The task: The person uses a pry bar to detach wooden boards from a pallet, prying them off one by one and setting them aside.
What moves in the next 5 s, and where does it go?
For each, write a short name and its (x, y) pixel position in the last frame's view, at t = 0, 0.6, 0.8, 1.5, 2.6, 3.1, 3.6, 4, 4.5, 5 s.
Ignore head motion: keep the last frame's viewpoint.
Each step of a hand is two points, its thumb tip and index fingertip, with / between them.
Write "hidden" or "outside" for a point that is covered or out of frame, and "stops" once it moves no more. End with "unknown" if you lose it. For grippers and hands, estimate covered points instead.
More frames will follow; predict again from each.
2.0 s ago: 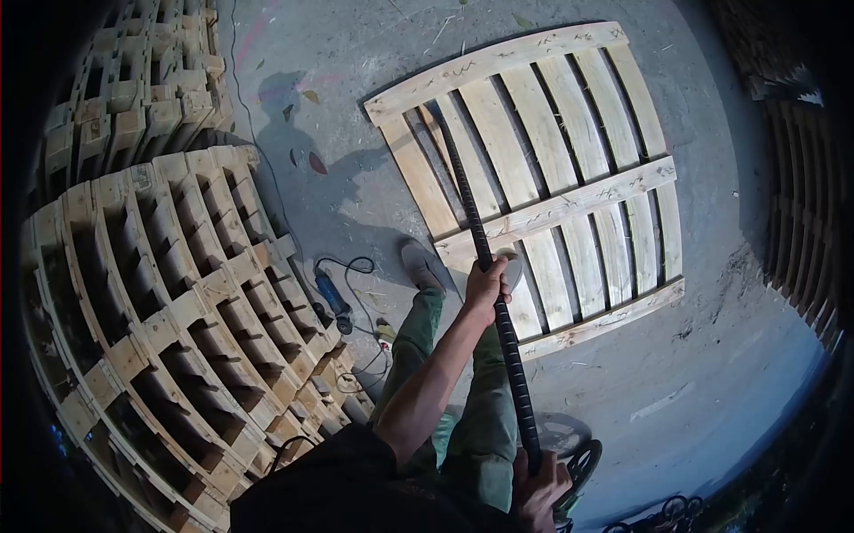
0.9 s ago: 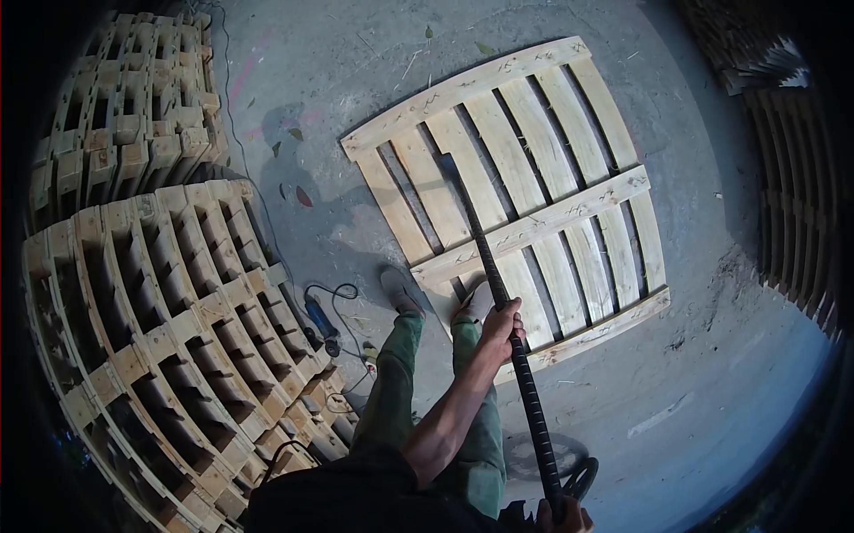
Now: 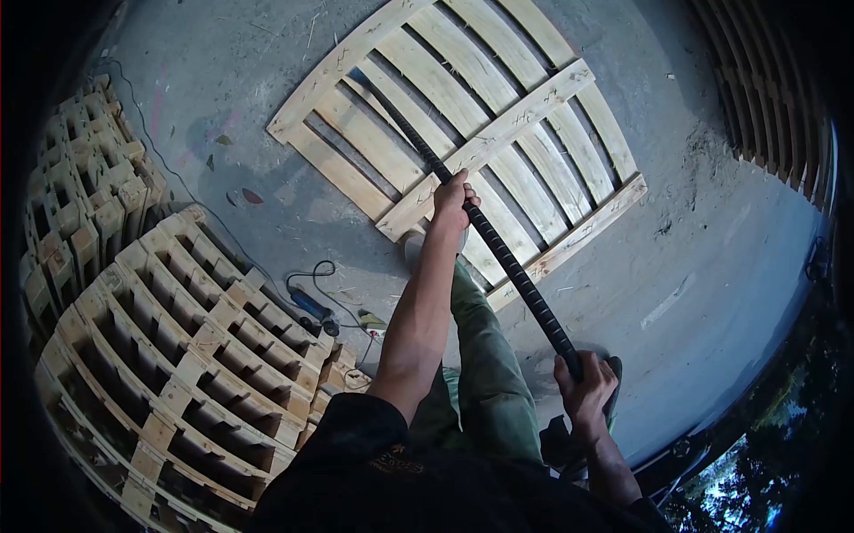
black ribbed steel pry bar: (443, 173) (443, 178) (446, 177) (443, 242) hidden (393, 206) (417, 183) (428, 169) (431, 177) (412, 185)
right hand: (562, 361)/(578, 360) (560, 361)/(576, 361) (563, 364)/(578, 364) (574, 370)/(609, 377) unknown

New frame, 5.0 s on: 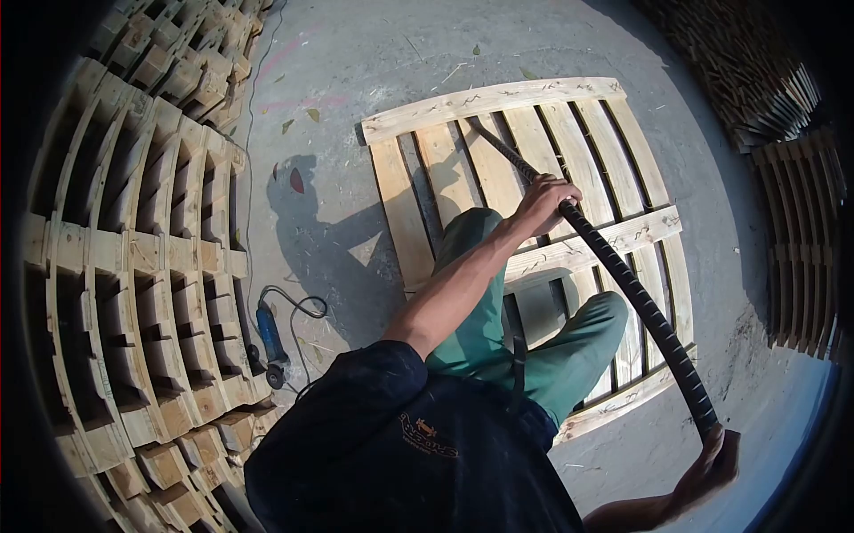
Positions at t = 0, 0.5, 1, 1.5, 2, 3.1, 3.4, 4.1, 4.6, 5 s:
black ribbed steel pry bar: (535, 176) (547, 128) (550, 27) (576, 147) (717, 138) (635, 76) (653, 108) (613, 219) (638, 155) (677, 132)
left hand: (574, 202)/(577, 199) (587, 162)/(586, 155) (569, 118)/(580, 106) (536, 179)/(548, 190) (672, 191)/(681, 205) (620, 116)/(623, 129) (656, 142)/(640, 153) (632, 243)/(611, 242) (639, 184)/(632, 190) (663, 171)/(662, 177)
right hand: (725, 422)/(715, 441) (805, 353)/(800, 360) unknown

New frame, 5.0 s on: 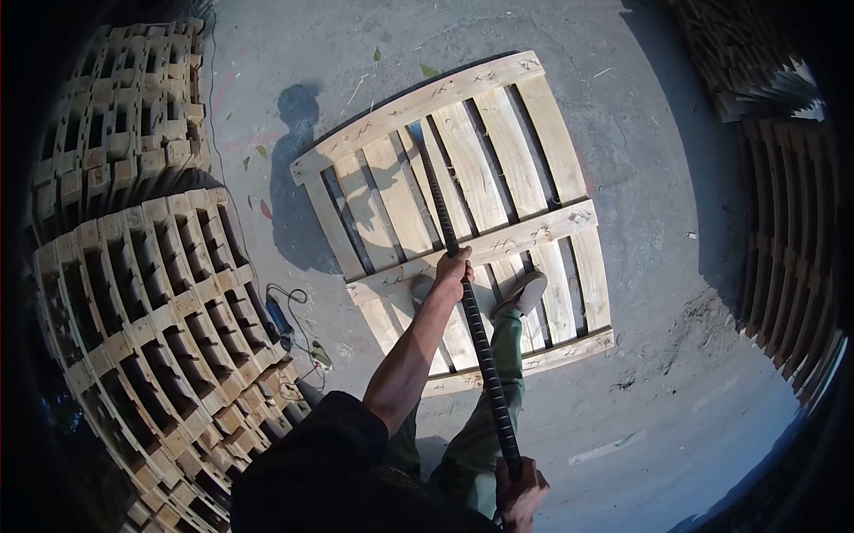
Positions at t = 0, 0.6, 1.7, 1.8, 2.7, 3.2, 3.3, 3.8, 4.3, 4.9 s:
black ribbed steel pry bar: (450, 241) (508, 179) (521, 186) (535, 239) (487, 217) (504, 229) (507, 240) (499, 227) (515, 202) (585, 185)
left hand: (470, 247)/(465, 254) (522, 196)/(519, 209) (509, 181)/(511, 197) (552, 243)/(542, 250) (517, 232)/(516, 238) (526, 242)/(524, 245) (529, 255)/(524, 256) (521, 241)/(519, 240) (533, 210)/(529, 221) (606, 203)/(603, 214)
right hand: (502, 462)/(516, 463) (601, 463)/(612, 452) (602, 452)/(617, 443) (600, 427)/(611, 426) (570, 482)/(583, 472) (561, 408)/(571, 413) (554, 394)/(564, 400) (546, 413)/(559, 424) (597, 427)/(610, 413) (709, 439)/(715, 422)

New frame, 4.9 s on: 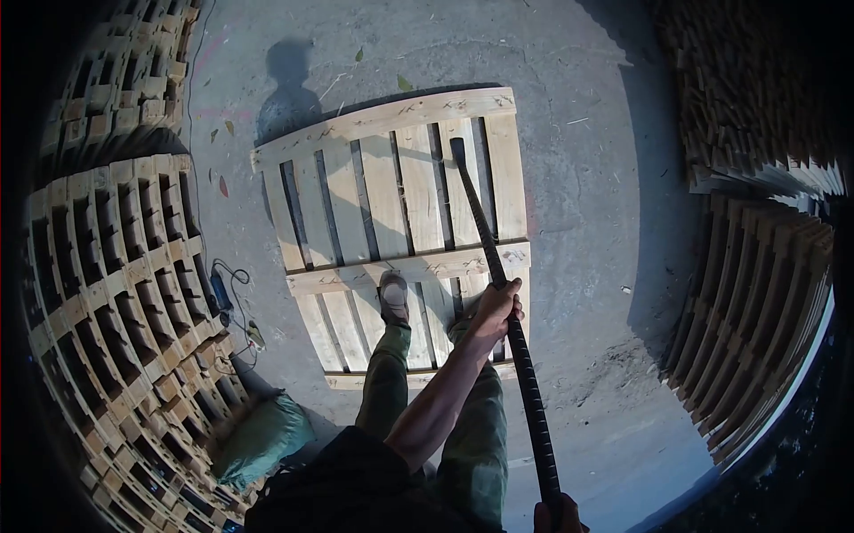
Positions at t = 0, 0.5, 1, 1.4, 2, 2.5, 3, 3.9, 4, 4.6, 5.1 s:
black ribbed steel pry bar: (496, 270) (493, 267) (497, 273) (516, 247) (541, 285) (540, 284) (515, 256) (489, 246) (487, 242) (496, 248) (504, 256)
left hand: (520, 278)/(515, 288) (513, 279)/(511, 282) (516, 282)/(512, 288) (521, 226)/(513, 238) (530, 259)/(526, 267) (525, 261)/(523, 269) (521, 249)/(515, 259) (504, 261)/(501, 265) (504, 256)/(500, 262) (516, 261)/(513, 264) (518, 263)/(512, 270)
right hand: (545, 506)/(555, 494) (523, 460)/(533, 458) (526, 453)/(533, 455) (571, 489)/(585, 472) (561, 457)/(568, 453) (558, 482)/(569, 466) (550, 480)/(561, 459) (506, 463)/(513, 457) (504, 468)/(511, 459) (530, 440)/(538, 447) (531, 442)/(537, 445)

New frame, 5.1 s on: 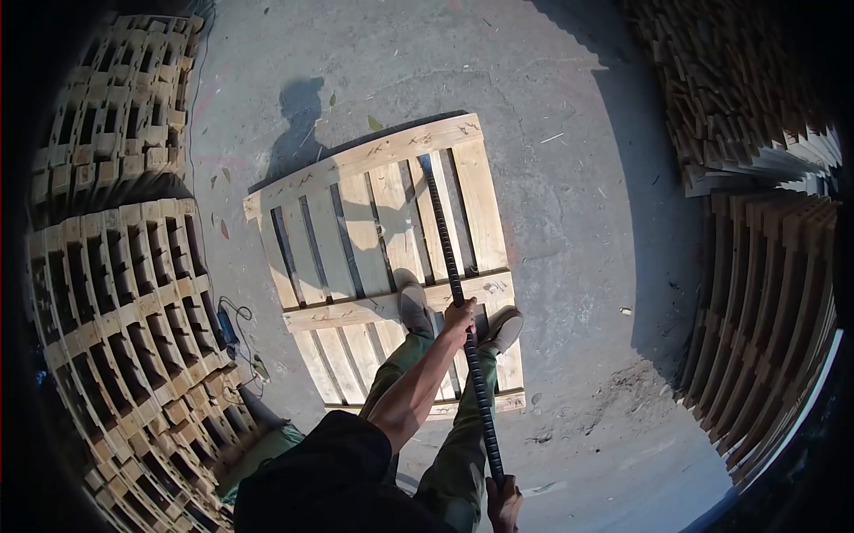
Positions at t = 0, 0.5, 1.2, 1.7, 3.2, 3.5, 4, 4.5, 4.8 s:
black ribbed steel pry bar: (456, 292) (514, 300) (517, 261) (513, 282) (508, 268) (502, 276) (496, 268) (494, 234) (514, 262)
left hand: (476, 298)/(471, 305) (537, 311)/(530, 319) (538, 266)/(536, 271) (527, 286)/(521, 294) (527, 284)/(524, 286) (521, 297)/(518, 295) (519, 284)/(513, 287) (521, 253)/(517, 261) (534, 277)/(530, 278)
right hand: (489, 481)/(499, 484) outside (587, 459)/(595, 469) (552, 501)/(561, 512) (538, 489)/(543, 493) (521, 486)/(528, 496) (515, 496)/(516, 502) (526, 486)/(531, 495) (549, 478)/(557, 491)

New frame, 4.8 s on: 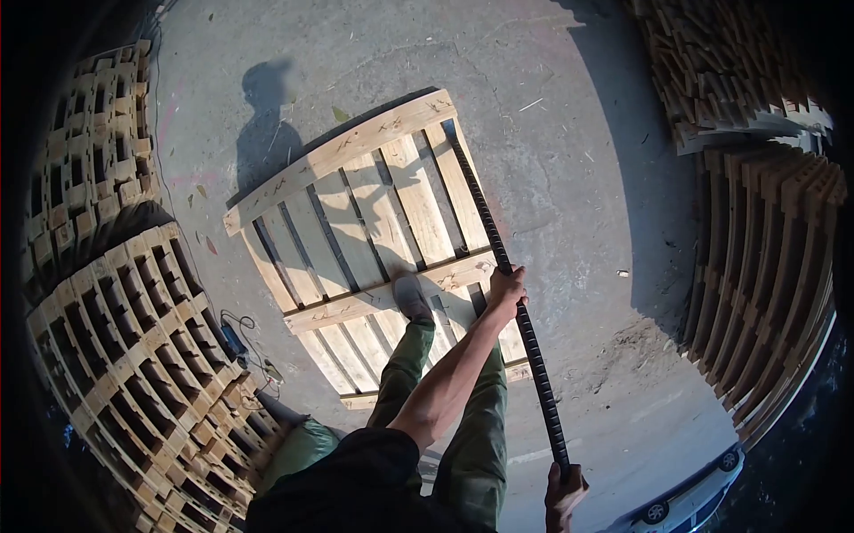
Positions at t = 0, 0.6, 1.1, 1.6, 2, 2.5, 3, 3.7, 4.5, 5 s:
black ribbed steel pry bar: (502, 259) (491, 271) (448, 276) (471, 257) (500, 251) (493, 256) (483, 264) (482, 256) (460, 457) hidden
long pale wooden board with nails: (334, 153) (334, 153) (334, 153) (318, 166) (329, 169) (338, 178) (341, 194) (349, 183) (171, 359) hidden
left hand: (523, 269)/(519, 271) (520, 271)/(514, 272) (488, 272)/(486, 281) (494, 272)/(489, 268) (517, 262)/(511, 257) (512, 270)/(506, 263) (500, 278)/(494, 272) (500, 274)/(495, 266) (433, 305)/(426, 287) unknown
right hand: (553, 466)/(561, 478) (542, 479)/(548, 491) (495, 521)/(502, 525) (515, 442)/(524, 450) (567, 418)/(575, 426) (543, 407)/(551, 413) (519, 403)/(526, 409) (517, 388)/(524, 394) outside unknown

